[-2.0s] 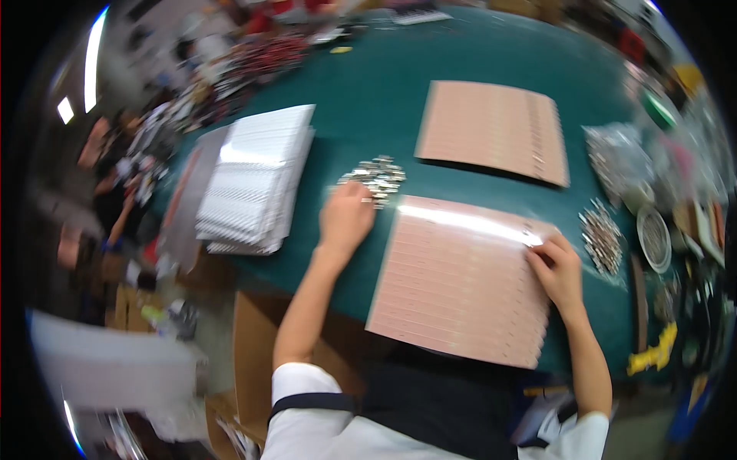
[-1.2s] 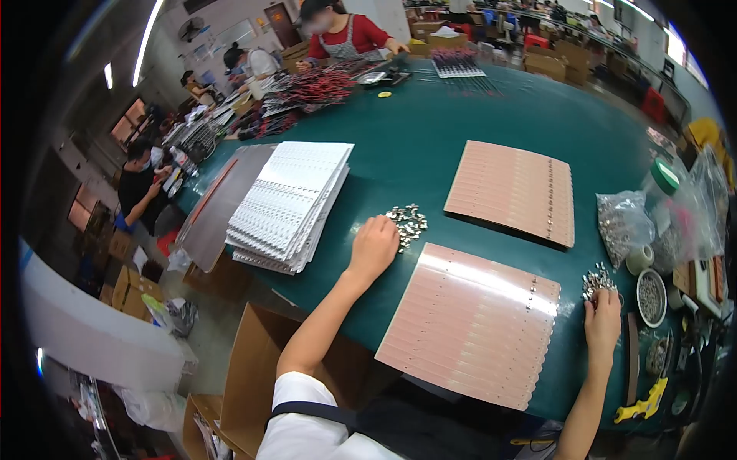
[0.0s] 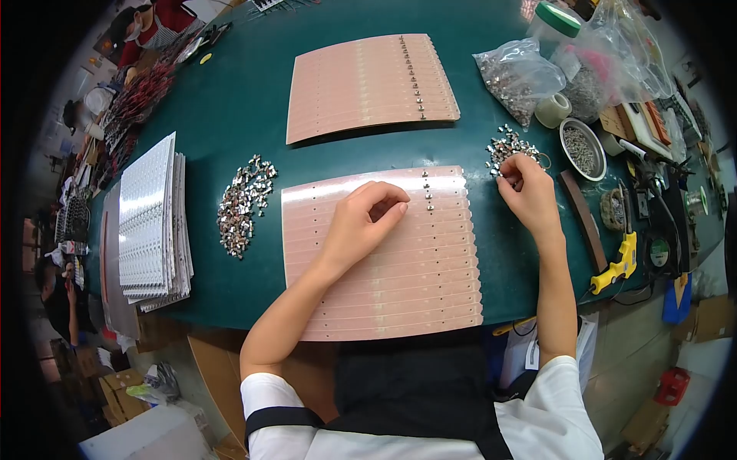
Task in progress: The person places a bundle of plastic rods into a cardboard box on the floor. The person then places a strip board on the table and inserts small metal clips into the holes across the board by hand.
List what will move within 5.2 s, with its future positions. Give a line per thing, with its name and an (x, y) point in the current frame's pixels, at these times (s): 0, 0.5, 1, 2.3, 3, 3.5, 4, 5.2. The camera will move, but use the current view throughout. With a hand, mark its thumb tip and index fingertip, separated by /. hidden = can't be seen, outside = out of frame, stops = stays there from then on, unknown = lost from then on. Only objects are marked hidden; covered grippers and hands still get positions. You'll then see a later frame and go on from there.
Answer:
small metal clip: (499, 176) (492, 175) (432, 214) hidden hidden (432, 220) stops
small metal clip: hidden hidden (404, 203) (431, 227) stops
small metal clip: hidden hidden hidden hidden (481, 174) (438, 240) (434, 243) (435, 245)
left hand: (402, 207)/(402, 202) (403, 209)/(405, 200) (402, 209)/(406, 200) (428, 228)/(427, 225) (433, 233)/(429, 230) (420, 187)/(422, 181) (422, 177)/(424, 171) (420, 174)/(419, 171)
right hand: (503, 179)/(506, 168) (495, 177)/(499, 168) (440, 216)/(441, 208) (488, 181)/(494, 179) (488, 183)/(487, 175) (443, 245)/(444, 239) (439, 249)/(440, 242) (449, 249)/(452, 244)

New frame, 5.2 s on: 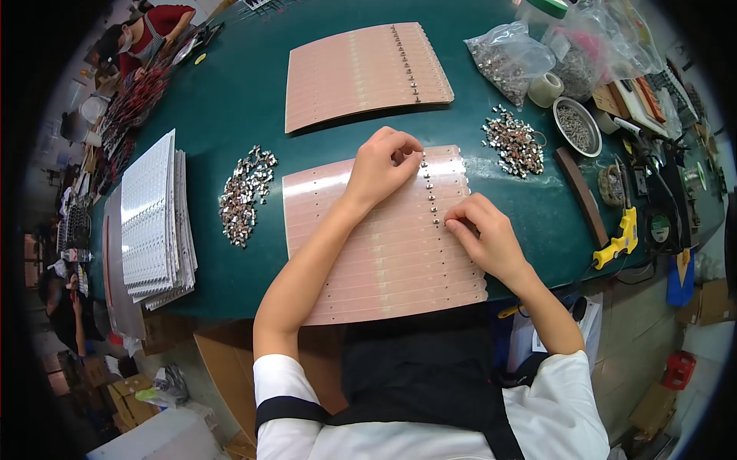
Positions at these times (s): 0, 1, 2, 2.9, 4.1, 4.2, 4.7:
small metal clip: hidden hidden hidden (315, 220) (437, 254) (442, 260) (443, 257)
small metal clip: hidden hidden hidden hidden (505, 165) (503, 174) (496, 194)
left hand: (417, 153)/(416, 150) (336, 173)/(340, 164) (264, 201)/(263, 198) (311, 223)/(311, 213) (427, 261)/(429, 253) (434, 261)/(435, 256) (439, 257)/(439, 253)
right hand: (450, 225)/(453, 219) (469, 214)/(467, 207) (448, 248)/(448, 238) (444, 245)/(445, 238) (510, 177)/(510, 170) (508, 178)/(511, 172) (504, 201)/(503, 192)

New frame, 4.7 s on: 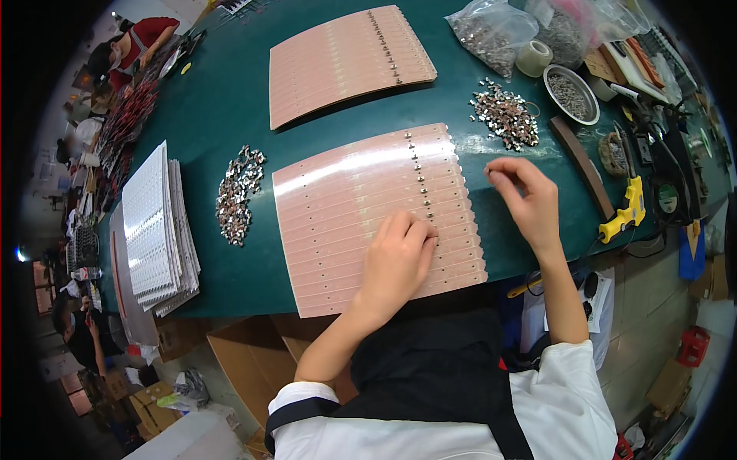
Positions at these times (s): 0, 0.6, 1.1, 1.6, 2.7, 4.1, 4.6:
small metal clip: (487, 169) (440, 251) stops
small metal clip: hidden hidden hidden hidden (455, 253) (442, 266) (442, 266)
small metal clip: hidden hidden hidden hidden (328, 234) (436, 279) (445, 277)
left hand: (432, 240)/(430, 235) (399, 244)/(403, 233) (246, 202)/(246, 196) (257, 187)/(257, 184) (323, 239)/(321, 228) (428, 284)/(427, 279) (437, 278)/(435, 276)
right hand: (496, 176)/(494, 167) (445, 255)/(447, 247) (442, 256)/(444, 252) (515, 163)/(513, 154) (464, 256)/(462, 246) (504, 149)/(501, 141) (505, 160)/(505, 155)

